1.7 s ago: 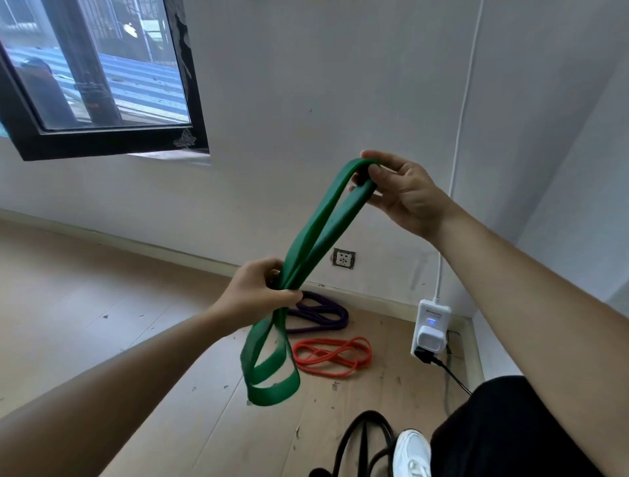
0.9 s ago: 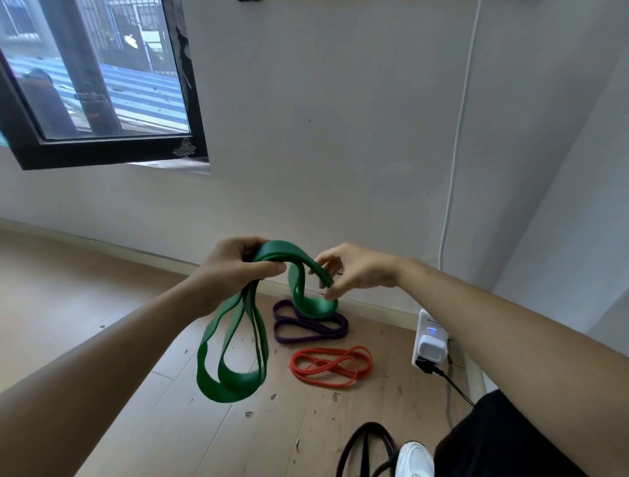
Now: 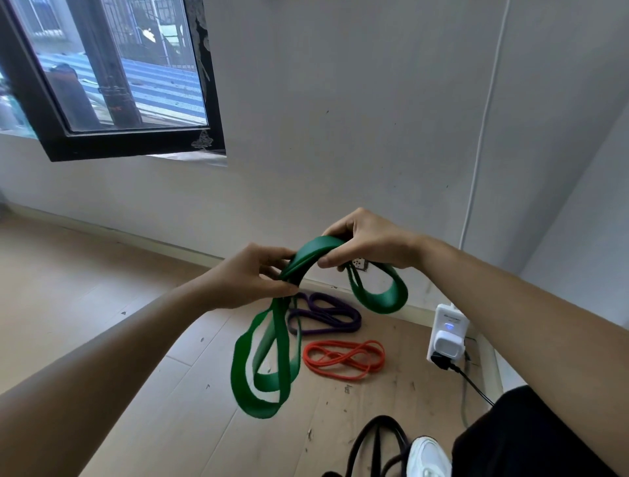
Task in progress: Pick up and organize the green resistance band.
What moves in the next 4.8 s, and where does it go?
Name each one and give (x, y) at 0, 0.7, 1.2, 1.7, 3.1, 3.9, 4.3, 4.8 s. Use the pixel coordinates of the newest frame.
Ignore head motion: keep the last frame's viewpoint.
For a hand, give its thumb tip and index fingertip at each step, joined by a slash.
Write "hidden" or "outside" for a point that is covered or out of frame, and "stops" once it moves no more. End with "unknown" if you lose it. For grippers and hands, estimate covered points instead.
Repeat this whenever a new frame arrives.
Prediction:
green resistance band: (295, 300) (305, 294) (312, 289) (292, 272) (272, 277) (264, 273) (281, 277) (295, 313)
left hand: (295, 288)/(310, 263) (297, 281)/(300, 267) (303, 280)/(313, 261) (303, 261)/(297, 257) (262, 191)/(256, 209) (234, 189)/(239, 202) (242, 234)/(242, 223) (257, 279)/(266, 273)
right hand: (323, 263)/(321, 258) (331, 261)/(325, 253) (318, 246)/(312, 238) (342, 226)/(333, 222) (249, 286)/(251, 269) (245, 287)/(248, 273) (290, 303)/(293, 221) (306, 329)/(295, 271)

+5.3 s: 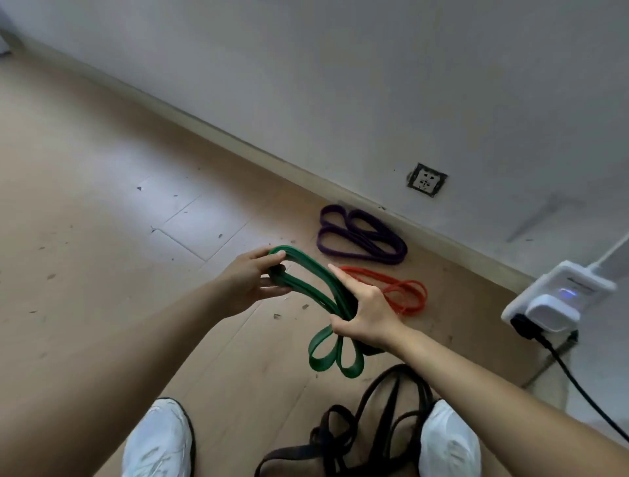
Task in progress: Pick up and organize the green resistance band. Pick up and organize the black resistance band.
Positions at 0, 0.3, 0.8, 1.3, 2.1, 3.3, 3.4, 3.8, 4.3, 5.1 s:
green resistance band: (324, 300) (316, 326) (307, 339) (313, 342) (302, 304) (310, 314) stops
black resistance band: (354, 435) (354, 435) (354, 435) (354, 435) (354, 435) (356, 457) (351, 460) (354, 469) outside (510, 391)
left hand: (284, 258)/(294, 259) (285, 296)/(289, 296) (296, 333)/(287, 300) (284, 339)/(294, 317) (280, 312)/(282, 274) (325, 465)/(329, 445) (320, 454)/(323, 452) (314, 412)/(308, 404) (333, 358)/(330, 353) outside
right hand: (332, 318)/(330, 265) (326, 339)/(321, 310) (313, 358)/(325, 318) (335, 368)/(331, 330) (313, 346)/(328, 292) (370, 454)/(349, 410) (360, 452)/(352, 426) (368, 402)/(370, 415) (424, 374)/(432, 370) (517, 121)/(480, 73)

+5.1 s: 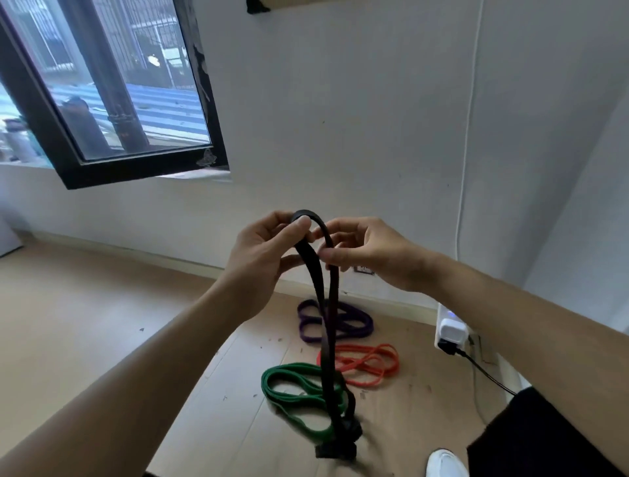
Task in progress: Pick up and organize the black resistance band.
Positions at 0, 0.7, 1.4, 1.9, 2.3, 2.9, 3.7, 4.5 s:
black resistance band: (328, 334) (338, 365) (403, 347) (370, 394) (364, 376) (362, 283) (318, 322) (309, 339)
left hand: (304, 223)/(311, 226) (296, 222)/(297, 221) (271, 328)/(264, 318) (353, 316)/(343, 331) (300, 251)/(299, 271) (287, 313)/(282, 319) (296, 256)/(286, 274) (312, 292)/(306, 296)
right hand: (321, 257)/(313, 241) (321, 285)/(323, 287) (366, 274)/(372, 278) (342, 320)/(338, 304) (357, 335)/(363, 337) (368, 266)/(365, 275) (343, 346)/(343, 340) (327, 294)/(318, 288)

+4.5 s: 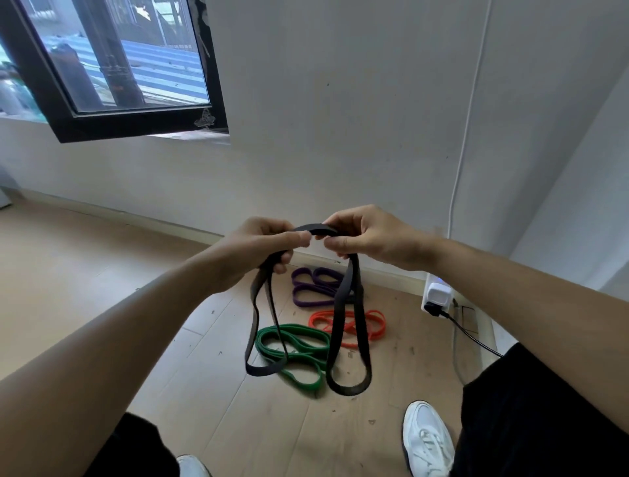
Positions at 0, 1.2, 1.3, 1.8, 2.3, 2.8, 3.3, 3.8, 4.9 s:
black resistance band: (310, 280) (242, 243) (240, 245) (254, 245) (269, 253) (301, 267) (298, 270) (312, 276) (323, 270)
left hand: (314, 238)/(307, 246) (184, 185)/(190, 195) (188, 190)/(193, 200) (185, 197)/(188, 208) (230, 200)/(230, 206) (295, 192)/(287, 199) (299, 203)/(297, 209) (301, 235)/(302, 223) (322, 226)/(320, 211)
right hand: (327, 244)/(318, 240) (376, 292)/(374, 287) (383, 281)/(383, 273) (407, 251)/(400, 247) (382, 267)/(373, 256) (333, 266)/(317, 245) (305, 211)/(302, 202) (310, 211)/(306, 197) (323, 195)/(315, 183)

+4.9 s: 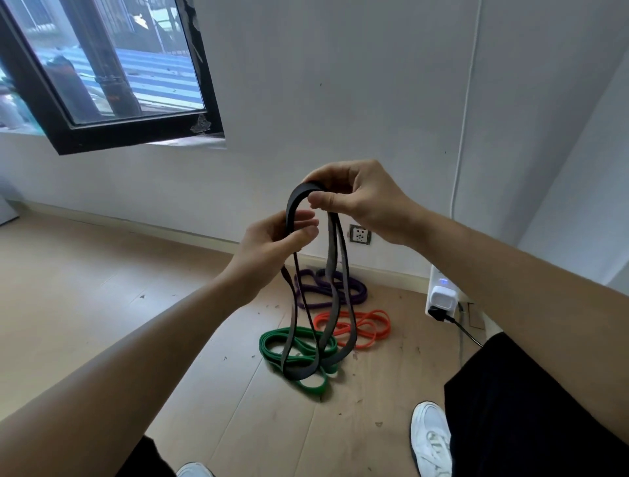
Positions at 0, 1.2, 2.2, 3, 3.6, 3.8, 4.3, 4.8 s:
black resistance band: (317, 275) (322, 241) (293, 281) (305, 371) (320, 425) (306, 426) (302, 413) (312, 391)
left hand: (315, 230)/(313, 215) (307, 273)/(297, 272) (290, 258)/(291, 252) (285, 339)/(283, 345) (298, 414)/(297, 413) (289, 414)/(288, 412) (285, 396)/(280, 393) (298, 356)/(303, 351)
right hand: (314, 199)/(306, 187) (412, 169)/(411, 165) (292, 271)/(291, 259) (322, 359)/(322, 360) (328, 415)/(330, 412) (326, 412)/(324, 400) (323, 420)/(329, 387) (352, 355)/(352, 356)

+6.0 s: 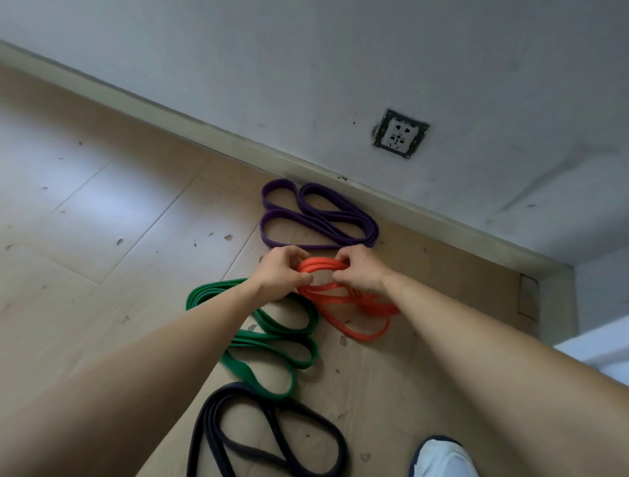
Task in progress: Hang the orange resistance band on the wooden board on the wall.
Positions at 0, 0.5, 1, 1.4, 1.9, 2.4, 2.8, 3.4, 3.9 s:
orange resistance band: (346, 295) (374, 280) (544, 218) hidden hidden hidden hidden hidden hidden
left hand: (312, 279)/(311, 261) (361, 273)/(358, 257) (505, 182)/(477, 134) unknown
right hand: (334, 277)/(336, 274) (389, 260)/(396, 254) outside/(587, 127) unknown

